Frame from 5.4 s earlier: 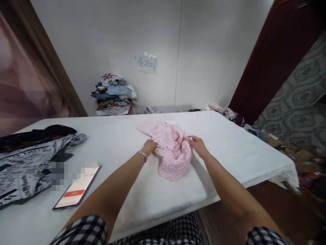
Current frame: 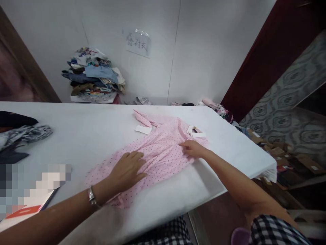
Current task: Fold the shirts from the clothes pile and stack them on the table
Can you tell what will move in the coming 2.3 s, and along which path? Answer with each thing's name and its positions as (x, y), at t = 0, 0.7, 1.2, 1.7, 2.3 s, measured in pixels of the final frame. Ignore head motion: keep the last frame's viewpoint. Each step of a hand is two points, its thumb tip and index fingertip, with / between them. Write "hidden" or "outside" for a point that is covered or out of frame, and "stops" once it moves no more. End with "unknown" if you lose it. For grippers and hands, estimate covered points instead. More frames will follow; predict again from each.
pink polka-dot shirt: (155, 154) (156, 163) (158, 159) (150, 159) (147, 138)
left hand: (146, 171)/(146, 166) (191, 199)/(192, 199) (138, 149)/(130, 142) unknown
right hand: (183, 150)/(178, 147) (196, 157)/(189, 156) (194, 142)/(192, 141) (169, 134)/(170, 129) (165, 129)/(165, 127)

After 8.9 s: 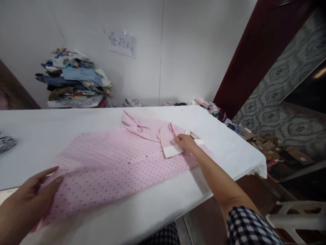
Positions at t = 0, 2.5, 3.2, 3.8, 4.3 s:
pink polka-dot shirt: (127, 163) (128, 160) (128, 160) (127, 161) (117, 164)
right hand: (175, 140)/(176, 141) (208, 149)/(206, 149) (182, 123)/(183, 126) (172, 117)/(170, 120) (122, 202)/(114, 195)

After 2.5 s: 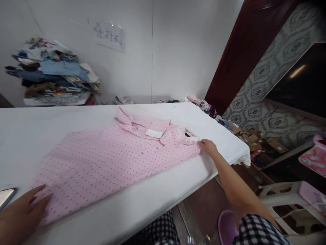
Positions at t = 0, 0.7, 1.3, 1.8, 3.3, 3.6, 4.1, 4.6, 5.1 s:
pink polka-dot shirt: (122, 158) (122, 158) (122, 158) (112, 160) (123, 152) (122, 158) (123, 162) (129, 160) (128, 158)
right hand: (200, 143)/(198, 143) (175, 120)/(176, 122) (165, 114)/(163, 117) (120, 194)/(111, 189) (198, 149)/(192, 144) (195, 151)/(190, 147) (197, 150)/(191, 145) (165, 143)/(163, 145) (156, 154)/(153, 146)

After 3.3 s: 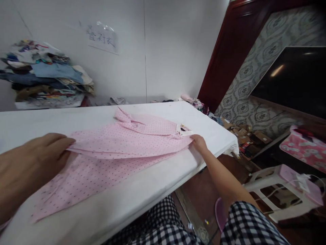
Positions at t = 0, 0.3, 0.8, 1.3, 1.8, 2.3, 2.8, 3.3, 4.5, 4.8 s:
pink polka-dot shirt: (125, 148) (124, 154) (127, 155) (132, 153) (131, 151) (131, 151) (132, 153) (130, 156) stops
right hand: (193, 141)/(188, 137) (191, 143)/(186, 140) (192, 142)/(186, 138) (163, 137)/(161, 139) (156, 146)/(153, 140) (158, 150)/(155, 143) (168, 124)/(167, 124) (130, 116)/(130, 114) (171, 139)/(170, 132) (164, 139)/(164, 139)

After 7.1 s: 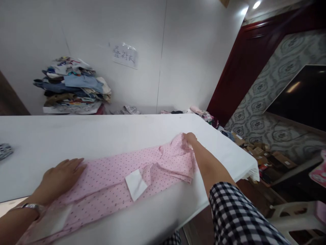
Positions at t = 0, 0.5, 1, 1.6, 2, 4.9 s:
pink polka-dot shirt: (130, 178) (130, 178) (136, 175) (141, 173) (136, 172) (140, 173)
left hand: (82, 164)/(81, 160) (88, 161)/(83, 167) (96, 169)/(93, 160) (98, 175)/(95, 167) (135, 174)/(136, 170) unknown
right hand: (183, 134)/(185, 138) (190, 137)/(190, 140) (178, 142)/(179, 138) (175, 152)/(172, 152) (187, 151)/(184, 151) (161, 149)/(162, 141)

